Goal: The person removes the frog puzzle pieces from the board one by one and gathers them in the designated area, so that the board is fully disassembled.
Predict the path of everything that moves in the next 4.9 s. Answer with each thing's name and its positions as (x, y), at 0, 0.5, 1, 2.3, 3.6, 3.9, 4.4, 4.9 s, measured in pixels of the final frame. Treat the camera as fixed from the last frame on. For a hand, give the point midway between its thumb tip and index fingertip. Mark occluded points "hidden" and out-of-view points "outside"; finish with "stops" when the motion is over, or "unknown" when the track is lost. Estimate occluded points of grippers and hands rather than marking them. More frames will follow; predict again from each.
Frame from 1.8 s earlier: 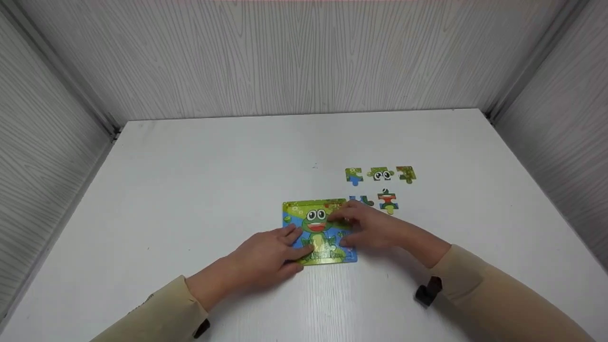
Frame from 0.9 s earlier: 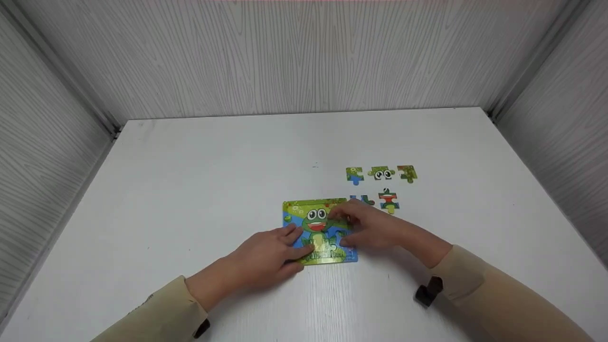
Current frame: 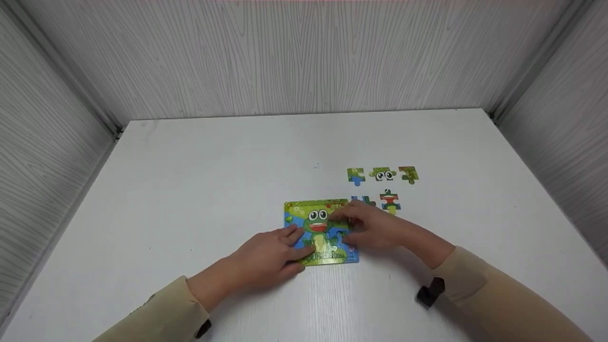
blue and green puzzle piece with red tab: (337, 228) (338, 228) (338, 227) (342, 213) (389, 194) (401, 193) (411, 195) (418, 197)
right hand: (331, 226) (331, 225) (333, 223) (339, 207) (389, 188) (399, 186) (410, 189) (416, 192)

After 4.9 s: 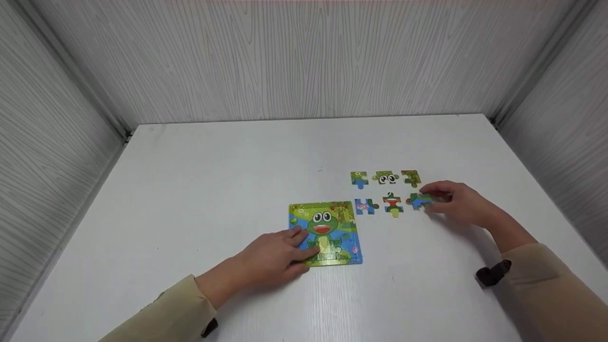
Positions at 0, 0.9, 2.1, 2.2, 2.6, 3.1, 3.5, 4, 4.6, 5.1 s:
left hand: (310, 254) (310, 254) (310, 253) (310, 253) (310, 252) (306, 245) (296, 241) stops
right hand: (418, 195) (418, 197) (418, 196) (419, 196) (420, 190) (399, 185) (354, 200) (317, 229) (307, 242) (306, 243)

